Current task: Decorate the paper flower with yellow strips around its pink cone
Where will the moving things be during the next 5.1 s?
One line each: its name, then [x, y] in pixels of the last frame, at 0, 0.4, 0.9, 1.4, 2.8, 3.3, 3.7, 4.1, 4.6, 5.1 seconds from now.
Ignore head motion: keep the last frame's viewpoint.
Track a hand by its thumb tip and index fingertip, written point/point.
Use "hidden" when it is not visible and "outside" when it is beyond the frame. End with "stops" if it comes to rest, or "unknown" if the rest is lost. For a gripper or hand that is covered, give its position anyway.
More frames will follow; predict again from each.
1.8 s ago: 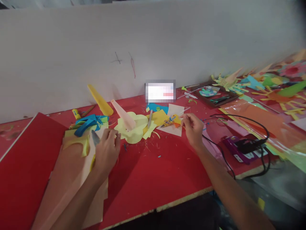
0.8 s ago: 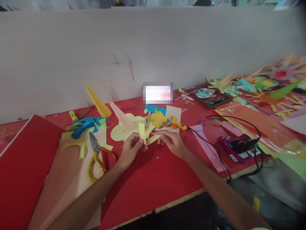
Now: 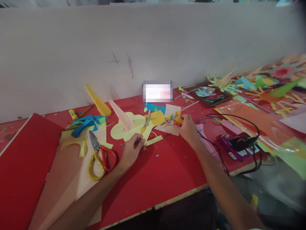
yellow hot glue gun: [176, 118] [173, 121] [171, 123] [174, 121] [177, 119] stops
pale yellow paper strip: [154, 140] [154, 140] [154, 140] [154, 140] [146, 127] [143, 131] [142, 131] [142, 130] [142, 128] [144, 132]
left hand: [145, 139]/[144, 142] [145, 138]/[143, 141] [145, 138]/[143, 142] [145, 138]/[143, 141] [138, 140]/[139, 142] [140, 137]/[138, 140] [141, 137]/[139, 139] [140, 137]/[138, 135] [141, 137]/[138, 133] [143, 139]/[141, 142]
right hand: [175, 123]/[180, 118] [172, 126]/[174, 123] [174, 127]/[174, 124] [173, 126]/[175, 123] [142, 127]/[139, 131] [141, 131]/[142, 134] [140, 132]/[138, 135] [141, 132]/[138, 134] [146, 127]/[143, 134] [143, 129]/[146, 135]

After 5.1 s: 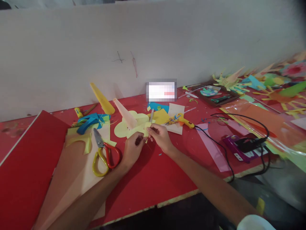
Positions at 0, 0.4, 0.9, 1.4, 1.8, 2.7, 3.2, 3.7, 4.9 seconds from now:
pale yellow paper strip: [147, 130] [148, 131] [146, 130] [149, 130] [147, 132] [149, 130] [142, 126] [150, 130] [142, 132]
left hand: [146, 137]/[144, 140] [146, 138]/[144, 141] [145, 136]/[143, 140] [146, 138]/[144, 141] [146, 137]/[144, 140] [147, 138]/[145, 141] [144, 135]/[142, 139] [146, 138]/[145, 139] [112, 137]/[110, 141]
right hand: [147, 127]/[149, 134] [151, 123]/[150, 126] [149, 125]/[148, 131] [153, 122]/[150, 125] [148, 125]/[147, 124] [152, 123]/[154, 121] [150, 124]/[146, 129] [167, 112]/[165, 118] [157, 120]/[156, 134]

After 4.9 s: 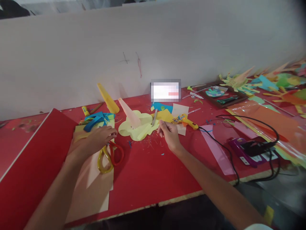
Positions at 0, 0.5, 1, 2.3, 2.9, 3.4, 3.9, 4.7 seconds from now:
red and yellow handled scissors: [108, 149] [103, 153] [99, 156] [100, 152] stops
pale yellow paper strip: hidden hidden hidden [146, 125] [149, 128] [150, 125] [159, 153] [155, 144]
left hand: [116, 135]/[115, 139] [113, 143]/[114, 148] [115, 144]/[112, 146] [145, 126]/[143, 120] [151, 128]/[142, 128] [142, 126]/[143, 132] [153, 136]/[151, 140] [149, 138]/[151, 139]
right hand: [161, 120]/[159, 133] [158, 122]/[157, 135] [159, 121]/[158, 135] [148, 130]/[148, 123] [151, 126]/[146, 122] [154, 125]/[156, 125] [184, 117]/[188, 119] [184, 121]/[190, 114]

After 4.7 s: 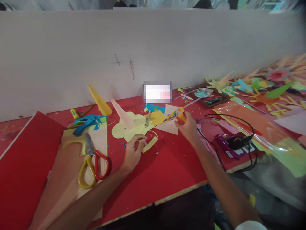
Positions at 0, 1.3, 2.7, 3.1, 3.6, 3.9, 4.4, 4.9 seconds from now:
yellow hot glue gun: [178, 115] [166, 124] [174, 120] stops
pale yellow paper strip: [150, 144] [152, 143] [150, 144] [151, 144] [151, 145] [153, 147] [153, 150] [147, 147]
left hand: [144, 138]/[145, 140] [150, 140]/[152, 144] [145, 148]/[143, 149] [146, 148]/[145, 149] [147, 150]/[145, 149] [148, 152]/[147, 150] [148, 153]/[147, 151] [146, 148]/[144, 154]
right hand: [176, 121]/[181, 115] [166, 129]/[169, 126] [174, 121]/[173, 119] [173, 122]/[172, 120] [174, 122]/[173, 116] [174, 122]/[173, 116] [175, 121]/[173, 117] [175, 121]/[173, 119]

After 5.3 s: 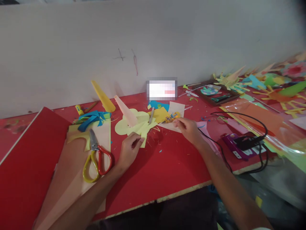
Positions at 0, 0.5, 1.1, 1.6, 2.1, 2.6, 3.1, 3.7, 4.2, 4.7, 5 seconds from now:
pale yellow paper strip: [144, 137] [144, 138] [144, 138] [144, 138] [147, 140] [144, 140] [143, 135] [148, 133] [145, 134] [147, 132] [143, 129]
right hand: [175, 122]/[173, 124] [141, 133]/[145, 137] [144, 128]/[147, 131] [164, 114]/[164, 125] [151, 123]/[153, 130] [143, 133]/[150, 138] [147, 129]/[151, 136] [151, 122]/[157, 132] [144, 129]/[153, 137] [153, 122]/[155, 131] [151, 124]/[152, 135]

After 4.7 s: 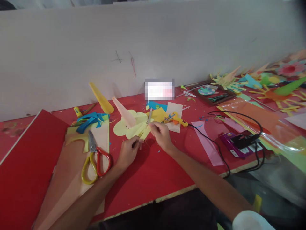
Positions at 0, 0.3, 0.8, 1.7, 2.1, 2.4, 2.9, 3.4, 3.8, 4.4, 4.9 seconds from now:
pale yellow paper strip: [145, 132] [141, 130] [143, 132] [144, 130] [140, 131] [139, 130] hidden hidden hidden hidden hidden
pale yellow paper strip: hidden hidden hidden hidden hidden hidden [141, 131] [143, 129] [147, 126] [143, 130] [142, 131]
left hand: [142, 139]/[140, 148] [139, 137]/[138, 146] [140, 137]/[139, 146] [136, 137]/[137, 138] [136, 137]/[132, 134] [134, 136]/[132, 134] [137, 136]/[137, 130] [138, 137]/[140, 135] [140, 137]/[139, 130] [136, 136]/[137, 137] [135, 134]/[135, 136]
right hand: [151, 122]/[153, 132] [148, 124]/[150, 135] [146, 126]/[151, 136] [160, 116]/[160, 128] [160, 117]/[158, 125] [150, 127]/[152, 131] [146, 134]/[147, 134] [149, 126]/[148, 128] [158, 115]/[157, 119] [144, 128]/[147, 131] [146, 125]/[149, 130]

